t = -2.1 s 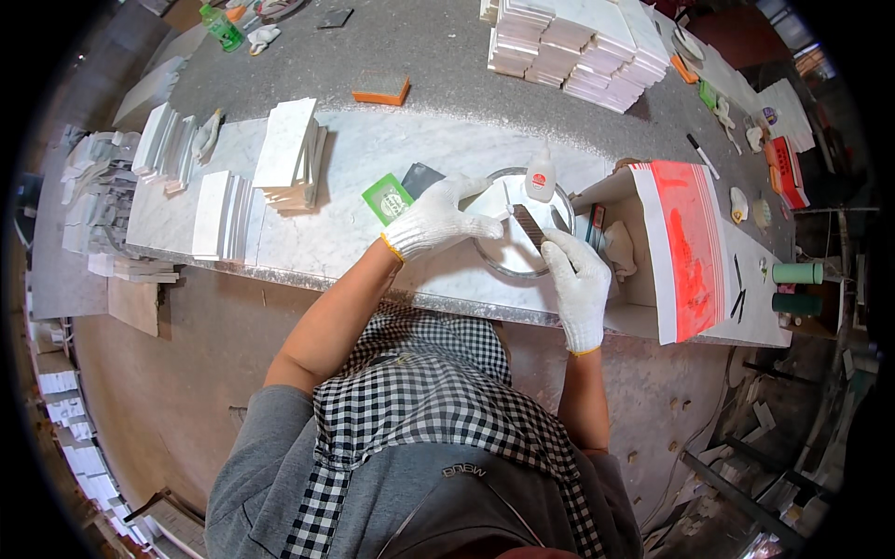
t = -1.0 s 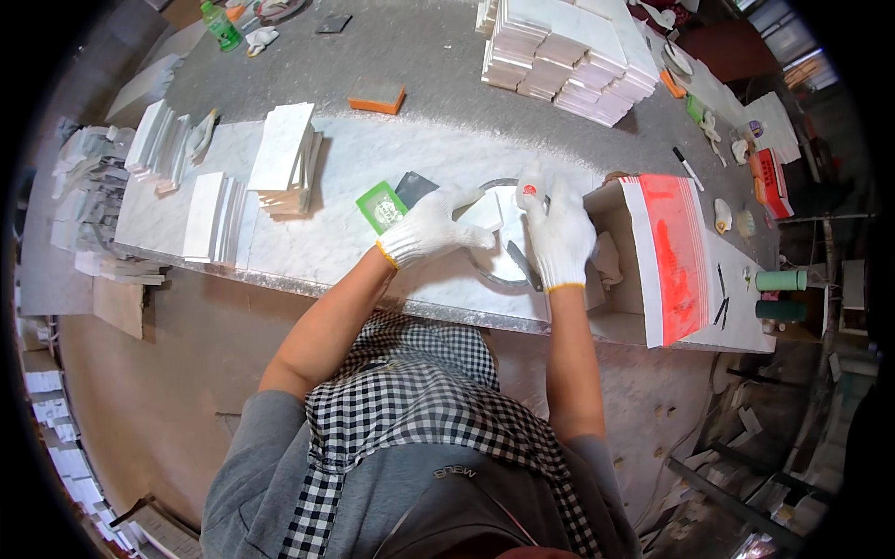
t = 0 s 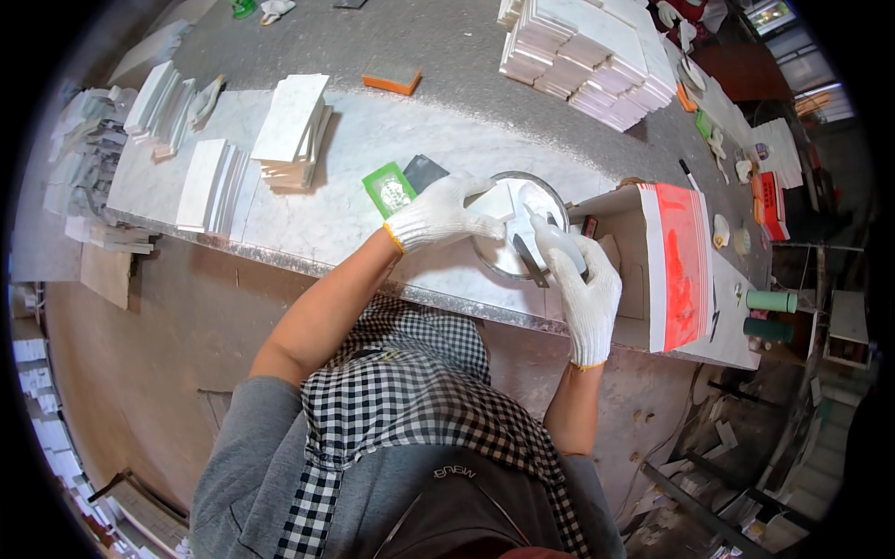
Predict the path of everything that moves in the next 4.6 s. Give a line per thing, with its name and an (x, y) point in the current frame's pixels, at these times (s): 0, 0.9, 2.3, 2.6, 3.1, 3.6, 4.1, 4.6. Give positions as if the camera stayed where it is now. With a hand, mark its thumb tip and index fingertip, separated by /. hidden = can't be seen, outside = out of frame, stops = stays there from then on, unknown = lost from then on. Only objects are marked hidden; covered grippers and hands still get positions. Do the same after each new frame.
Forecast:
white marble tile: (477, 214) (477, 213) (474, 217) (467, 219) (465, 220) (463, 221) stops
flat metal scraper blade: (529, 260) (529, 260) (529, 260) (529, 260) (528, 256) (527, 257) (537, 242) (534, 238)
small glue bottle with red label: (557, 246) (551, 248) (536, 182) (540, 189) stops
left hand: (498, 234)/(495, 188) (495, 234)/(491, 188) (490, 250)/(464, 197) (484, 255)/(465, 188) (470, 255)/(463, 179) (475, 253)/(464, 180) (481, 256)/(471, 189) (482, 258)/(469, 195)
right hand: (555, 251)/(559, 239) (549, 250)/(554, 241) (530, 187)/(541, 190) (535, 199)/(546, 200) (535, 267)/(549, 256) (536, 265)/(539, 256) (547, 259)/(541, 245) (544, 258)/(543, 243)

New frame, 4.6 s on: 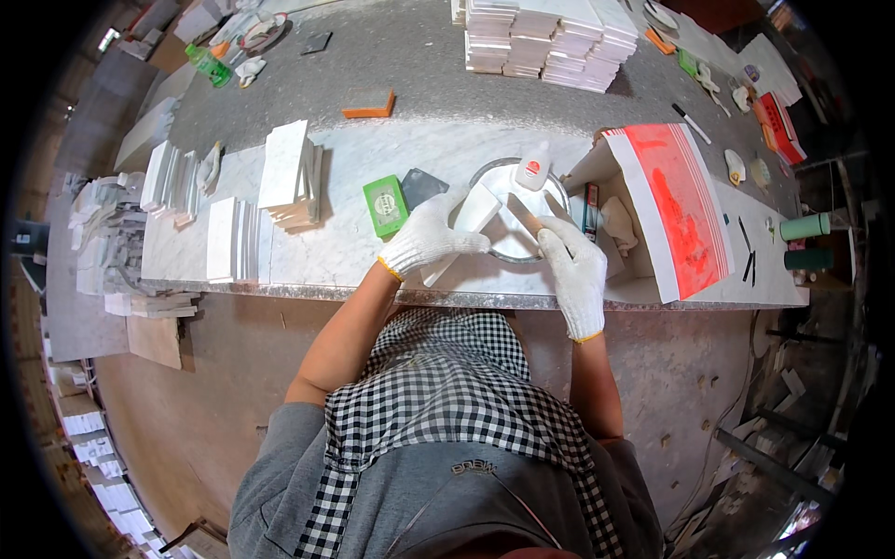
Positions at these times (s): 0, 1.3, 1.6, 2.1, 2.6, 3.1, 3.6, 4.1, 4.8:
white marble tile: (463, 225) (466, 224) (468, 215) (467, 213) (469, 234) (471, 234) (475, 224) (481, 205) (405, 226)
flat metal scraper blade: (526, 217) (531, 231) (527, 241) (541, 224) (547, 210) (548, 210) (548, 218) (550, 226) (495, 266)
left hand: (487, 249)/(466, 193) (492, 250)/(468, 190) (488, 245)/(455, 179) (496, 229)/(461, 197) (505, 218)/(500, 220) (507, 231)/(493, 216) (498, 237)/(483, 202) (491, 231)/(477, 165) (419, 257)/(391, 194)
right hand: (546, 235)/(544, 221) (547, 243)/(549, 233) (538, 249)/(541, 242) (555, 244)/(554, 233) (561, 229)/(556, 217) (563, 230)/(566, 214) (563, 240)/(569, 226) (565, 247)/(570, 234) (515, 283)/(513, 274)

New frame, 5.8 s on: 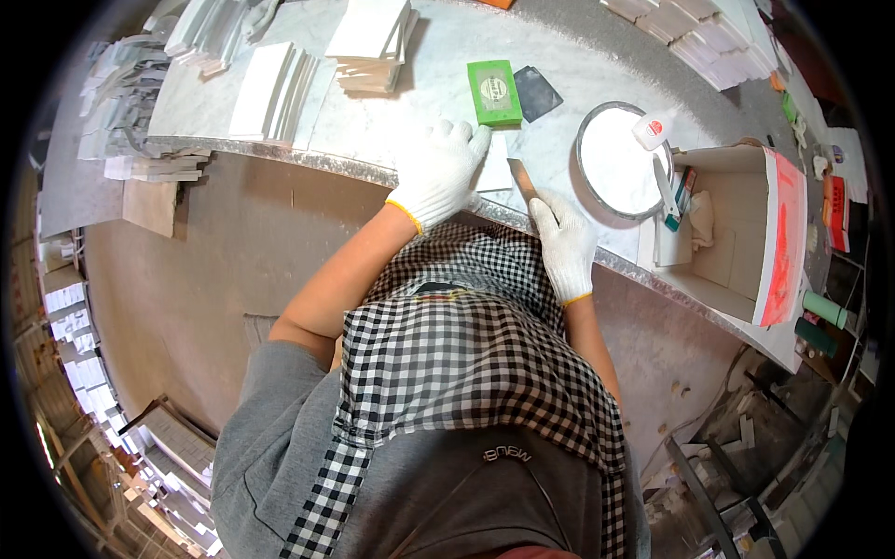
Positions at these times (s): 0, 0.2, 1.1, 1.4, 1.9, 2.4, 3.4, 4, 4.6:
left hand: (470, 177)/(482, 129) (471, 191)/(482, 131) (478, 206)/(488, 135) stops
right hand: (538, 205)/(537, 195) (536, 201)/(536, 190) (529, 194)/(534, 179) (532, 193)/(531, 180) (528, 196)/(530, 173) (525, 202)/(525, 173) (524, 205)/(522, 171) (518, 202)/(518, 171) (518, 200)/(516, 162)

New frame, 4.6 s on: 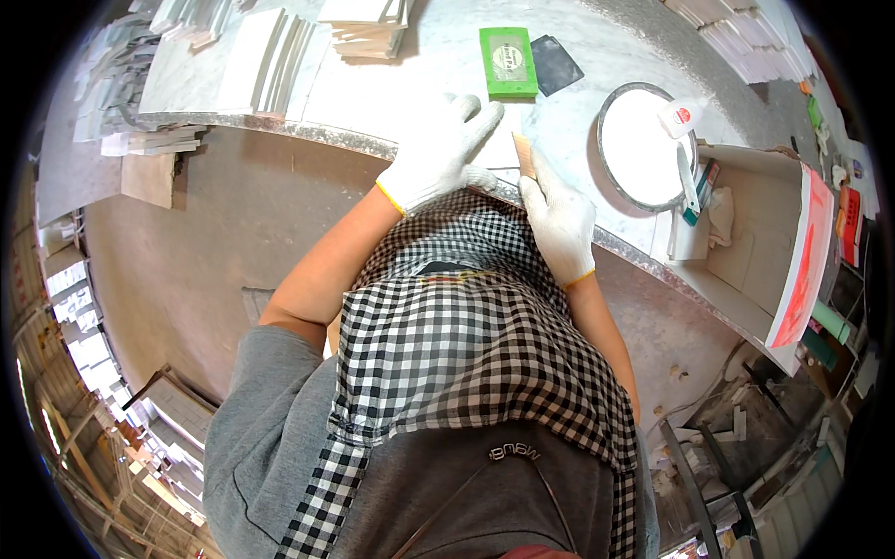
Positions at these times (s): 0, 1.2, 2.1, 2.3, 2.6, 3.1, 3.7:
flat metal scraper blade: (526, 157) (539, 166) (526, 157) (527, 157) (541, 151) (525, 133) (530, 130)
left hand: (489, 183)/(498, 107) (516, 223)/(511, 174) (495, 185)/(507, 124) (492, 186)/(507, 124) (477, 191)/(497, 121) (479, 183)/(499, 121) (490, 194)/(496, 121)
right hand: (530, 180)/(530, 138) (542, 194)/(545, 174) (528, 184)/(528, 171) (529, 181)/(530, 174) (554, 170)/(556, 174) (529, 149)/(530, 131) (536, 148)/(537, 132)

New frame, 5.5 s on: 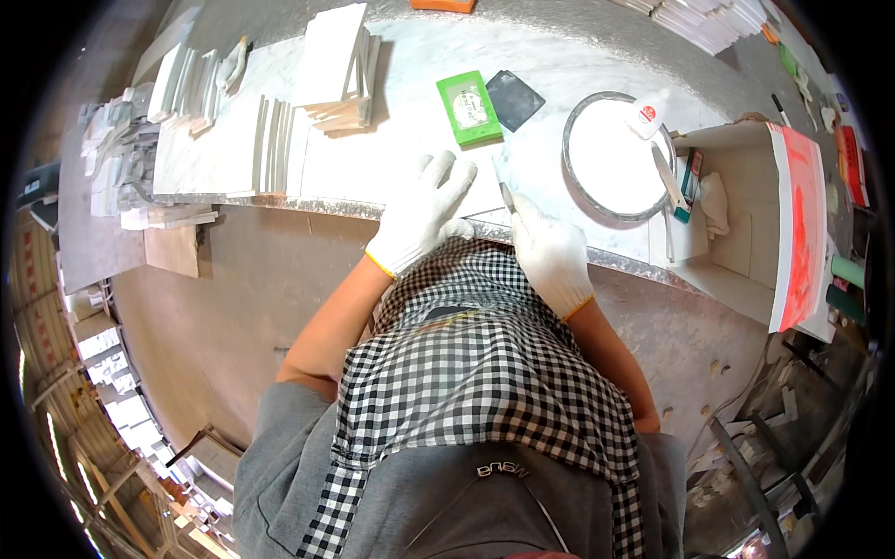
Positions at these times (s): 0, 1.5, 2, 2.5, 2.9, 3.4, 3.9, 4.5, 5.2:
white marble tile: (447, 190) (446, 187) (447, 186) (447, 185) (447, 186) (445, 187) (450, 177) (483, 202) (485, 203)
flat metal scraper blade: (508, 198) (506, 205) (507, 215) (512, 202) (505, 198) (511, 227) (526, 201) (508, 168) (507, 163)
left hand: (469, 230)/(472, 167) (470, 237)/(471, 166) (468, 235)/(473, 165) (465, 226)/(472, 166) (467, 223)/(472, 166) (467, 233)/(472, 165) (495, 214)/(451, 167) (498, 212)/(475, 155) (499, 216)/(477, 153)
right hand: (519, 216)/(516, 203) (515, 225)/(515, 217) (514, 237)/(516, 211) (519, 225)/(524, 195) (509, 222)/(512, 196) (520, 253)/(526, 224) (539, 224)/(544, 215) (513, 193)/(517, 184) (511, 190)/(516, 193)

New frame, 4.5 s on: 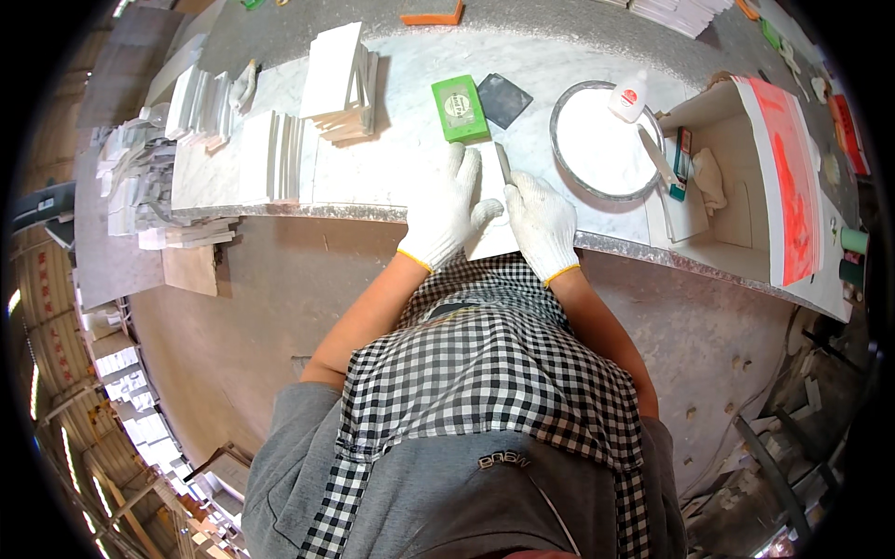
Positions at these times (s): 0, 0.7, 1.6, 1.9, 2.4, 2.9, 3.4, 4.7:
white marble tile: (482, 198) (484, 199) (485, 197) (486, 199) (486, 197) (486, 198) (486, 197) (454, 189)
flat metal scraper blade: (503, 165) (503, 161) (503, 160) (502, 162) (502, 153) (506, 160) (502, 156) (556, 209)
left hand: (497, 207)/(471, 154) (499, 211)/(473, 153) (496, 210)/(474, 154) (496, 213)/(475, 155) (496, 210)/(475, 152) (497, 211)/(475, 154) (497, 210)/(476, 155) (460, 199)/(456, 164)
right hand: (510, 188)/(514, 180) (509, 185)/(514, 189) (511, 178)/(515, 184) (511, 185)/(515, 187) (514, 173)/(521, 171) (512, 178)/(523, 175) (502, 175)/(510, 172) (559, 230)/(558, 221)

